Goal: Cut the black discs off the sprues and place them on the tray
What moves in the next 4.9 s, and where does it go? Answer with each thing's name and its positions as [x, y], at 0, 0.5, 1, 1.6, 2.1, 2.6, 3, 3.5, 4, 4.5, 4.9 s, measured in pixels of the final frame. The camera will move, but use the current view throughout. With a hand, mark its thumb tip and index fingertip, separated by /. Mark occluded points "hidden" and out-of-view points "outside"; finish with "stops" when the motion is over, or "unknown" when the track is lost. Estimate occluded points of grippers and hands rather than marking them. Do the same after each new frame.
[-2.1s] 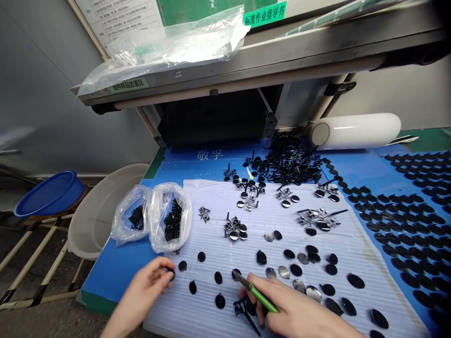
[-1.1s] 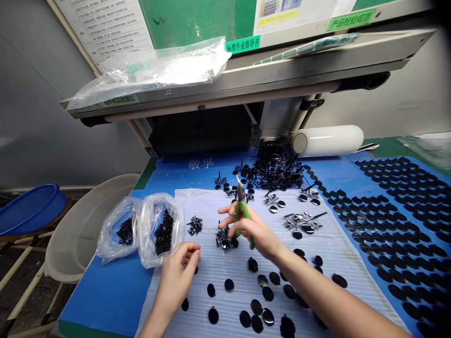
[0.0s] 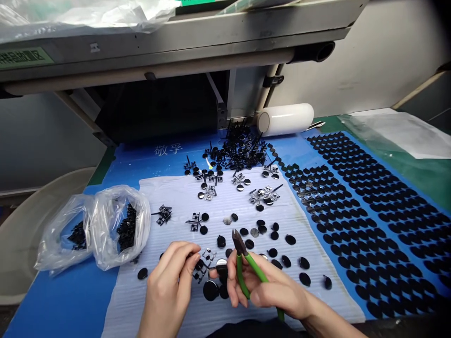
green-handled cutters: [245, 258] [248, 267] [251, 256] [232, 271] [230, 282] [234, 287] [233, 285] [213, 263] [202, 261] [198, 256] [182, 254]
black plastic sprue: [206, 263] [206, 278] [214, 235] [198, 235] [216, 264] [220, 268] [221, 267] [207, 246] [193, 234] [191, 232] [162, 218]
black disc: hidden hidden hidden [175, 238] [194, 247] [197, 252] [199, 255] [177, 251] [166, 254] [159, 252] [140, 255]
black disc: hidden hidden hidden [190, 254] [195, 278] [197, 283] [197, 286] [170, 284] [161, 287] [155, 280] [137, 280]
left hand: [194, 258]/[200, 256] [195, 269]/[208, 262] [198, 254]/[197, 252] [169, 239]/[180, 243] [190, 244]/[198, 256] [196, 246]/[202, 263] [199, 246]/[203, 264] [181, 249]/[181, 270] [174, 254]/[173, 275] [168, 251]/[167, 270] [145, 255]/[147, 271]
right hand: [257, 303]/[236, 277] [271, 326]/[245, 293] [251, 300]/[229, 264] [250, 289]/[219, 266] [247, 298]/[218, 281] [247, 302]/[222, 289] [245, 295]/[227, 290] [225, 272]/[213, 261] [214, 270]/[202, 260] [210, 264]/[199, 259] [199, 260]/[193, 258]

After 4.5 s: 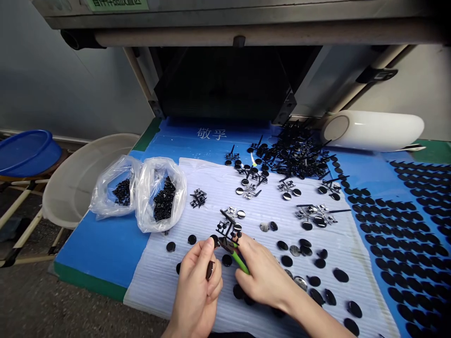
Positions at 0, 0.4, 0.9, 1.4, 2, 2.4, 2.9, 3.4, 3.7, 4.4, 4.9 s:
green-handled cutters: [235, 254] [219, 246] [230, 208] [273, 226] [270, 265] [265, 278] [278, 296] [276, 294] [271, 293] [257, 266] [259, 268]
black plastic sprue: [229, 227] [198, 202] stops
black plastic sprue: [231, 215] [231, 215] [229, 217] [234, 228] [254, 243] [255, 252] [271, 273] [271, 276] [264, 271] [255, 239] [254, 236]
black disc: [214, 241] [190, 237] [155, 255] stops
black disc: [209, 270] [186, 261] [161, 272] [166, 269] stops
black disc: hidden hidden hidden [220, 238] [239, 231] [238, 235] [258, 249] [257, 250] [250, 250] [236, 241] [237, 247]
black disc: hidden hidden hidden [244, 250] [253, 263] [254, 269] [265, 286] [265, 287] [252, 284] [236, 275] [227, 284]
left hand: [212, 240]/[210, 260] [187, 235]/[186, 251] [158, 264]/[156, 272] [242, 245]/[234, 243] [243, 244]/[240, 258] [246, 250]/[242, 266] [261, 261]/[253, 277] [260, 263]/[250, 280] [238, 237]/[246, 246] [231, 236]/[234, 260] [234, 245]/[235, 263]
right hand: [247, 269]/[237, 259] [236, 260]/[232, 255] [230, 210]/[231, 210] [256, 220]/[266, 227] [277, 281]/[268, 268] [271, 292]/[252, 269] [289, 313]/[262, 298] [283, 302]/[267, 298] [278, 302]/[261, 296] [263, 275]/[255, 264] [270, 288]/[247, 263]

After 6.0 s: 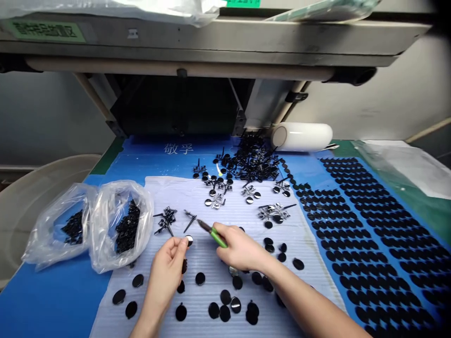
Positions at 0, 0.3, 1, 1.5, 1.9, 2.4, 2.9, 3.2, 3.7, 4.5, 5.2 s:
green-handled cutters: [214, 235] [316, 228] hidden hidden hidden [326, 254] [313, 264] [276, 283] [269, 321] [257, 308] [224, 273]
black plastic sprue: hidden hidden hidden [173, 145] [186, 145] [264, 252] [258, 263] [255, 262] [260, 296] [251, 283] [213, 253]
black disc: [188, 240] [251, 225] [241, 231] stops
black disc: [184, 266] [203, 254] [233, 234] stops
black disc: hidden hidden hidden hidden hidden [250, 239] [243, 255] [241, 256] [246, 271] [235, 264] [194, 249]
black disc: hidden hidden hidden hidden hidden [255, 274] [248, 292] [246, 296] [246, 314] [234, 301] [190, 281]
left hand: [188, 239]/[187, 252] [256, 226]/[253, 230] [262, 187]/[253, 185] [193, 140]/[190, 136] [202, 152]/[201, 156] [257, 265]/[249, 279] [237, 243]/[241, 262] [236, 244]/[235, 269] [241, 256]/[242, 285] [231, 250]/[234, 277] [189, 246]/[191, 275]
right hand: [226, 247]/[225, 241] [311, 246]/[316, 243] unknown

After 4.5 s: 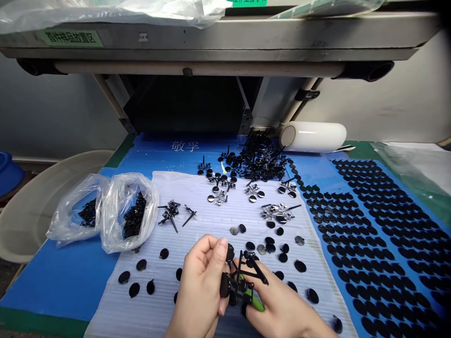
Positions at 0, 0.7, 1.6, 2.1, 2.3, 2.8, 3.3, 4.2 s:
green-handled cutters: [249, 297] [221, 264] [213, 259] [210, 252] [202, 240] [255, 223] [262, 239] [285, 259]
black plastic sprue: [244, 271] [211, 243] [208, 236] [200, 229] [213, 227] [202, 203] [206, 200] [233, 259]
black disc: [229, 252] [188, 235] [183, 241] [179, 234] [175, 226] [204, 236] stops
black disc: [225, 284] [186, 264] [183, 271] [179, 260] [176, 245] hidden hidden hidden
left hand: [226, 239]/[227, 264] [187, 233]/[187, 259] [187, 238]/[184, 266] [183, 232]/[181, 255] [177, 226]/[179, 243] [212, 225]/[204, 234] [220, 209]/[208, 215] [239, 264]/[226, 262]
right hand: [259, 305]/[239, 302] [229, 272]/[218, 259] [224, 269]/[210, 254] [220, 257]/[211, 252] [215, 249]/[211, 248] [257, 236]/[260, 234] [264, 255]/[266, 252] [253, 271]/[264, 265]

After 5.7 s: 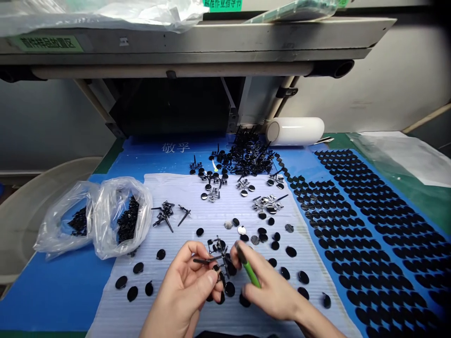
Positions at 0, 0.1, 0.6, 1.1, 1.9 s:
green-handled cutters: [247, 267] [240, 278] [238, 284] [237, 283] [240, 280]
left hand: [220, 264]/[208, 260] [216, 262]/[205, 256] [216, 264]/[204, 257] [217, 267]/[206, 261] [226, 273]/[214, 265]
right hand: [251, 284]/[236, 264] [251, 293]/[232, 274] [250, 299]/[232, 279] [248, 292]/[237, 281] [254, 294]/[236, 276]

